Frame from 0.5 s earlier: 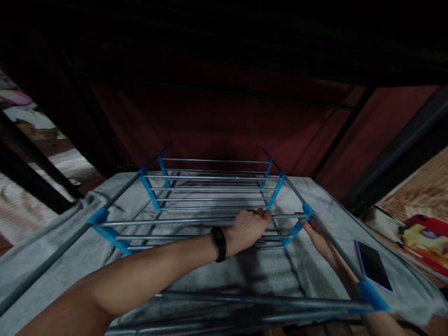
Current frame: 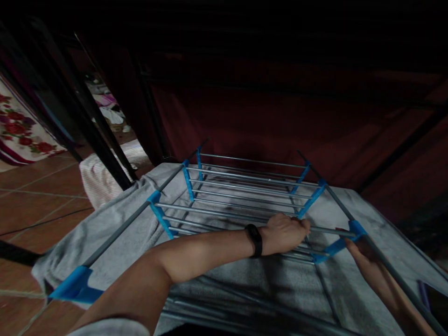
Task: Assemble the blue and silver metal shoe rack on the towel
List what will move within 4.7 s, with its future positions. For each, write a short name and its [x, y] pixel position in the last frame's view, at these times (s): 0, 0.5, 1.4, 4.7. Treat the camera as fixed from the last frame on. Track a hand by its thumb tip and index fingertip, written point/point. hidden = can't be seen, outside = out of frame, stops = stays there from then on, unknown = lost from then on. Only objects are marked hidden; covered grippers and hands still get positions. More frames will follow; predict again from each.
left hand: [305, 234]/[304, 230] [290, 254]/[299, 254] [309, 244]/[315, 245] [170, 188]/[170, 202]
right hand: [348, 233]/[345, 223] [339, 251]/[333, 234] [328, 246]/[328, 241] [199, 220]/[196, 221]

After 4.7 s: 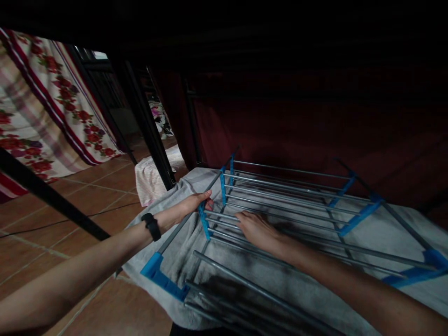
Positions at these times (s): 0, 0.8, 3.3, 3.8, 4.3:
blue and silver metal shoe rack: [273, 224] [273, 221] [284, 230] [282, 218] [280, 217]
left hand: [214, 191]/[212, 204] [214, 190]/[211, 207] [287, 284]/[295, 288] [338, 279]/[340, 275] [363, 278]/[370, 276]
right hand: [240, 224]/[236, 224] [237, 219]/[235, 221] outside [383, 284]/[373, 270] [377, 283]/[371, 275]

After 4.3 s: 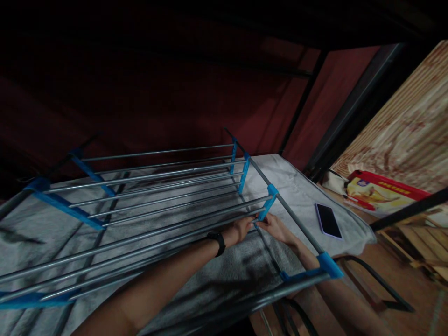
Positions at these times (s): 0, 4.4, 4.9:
left hand: [252, 225]/[257, 219] [238, 242]/[242, 241] [245, 234]/[251, 228]

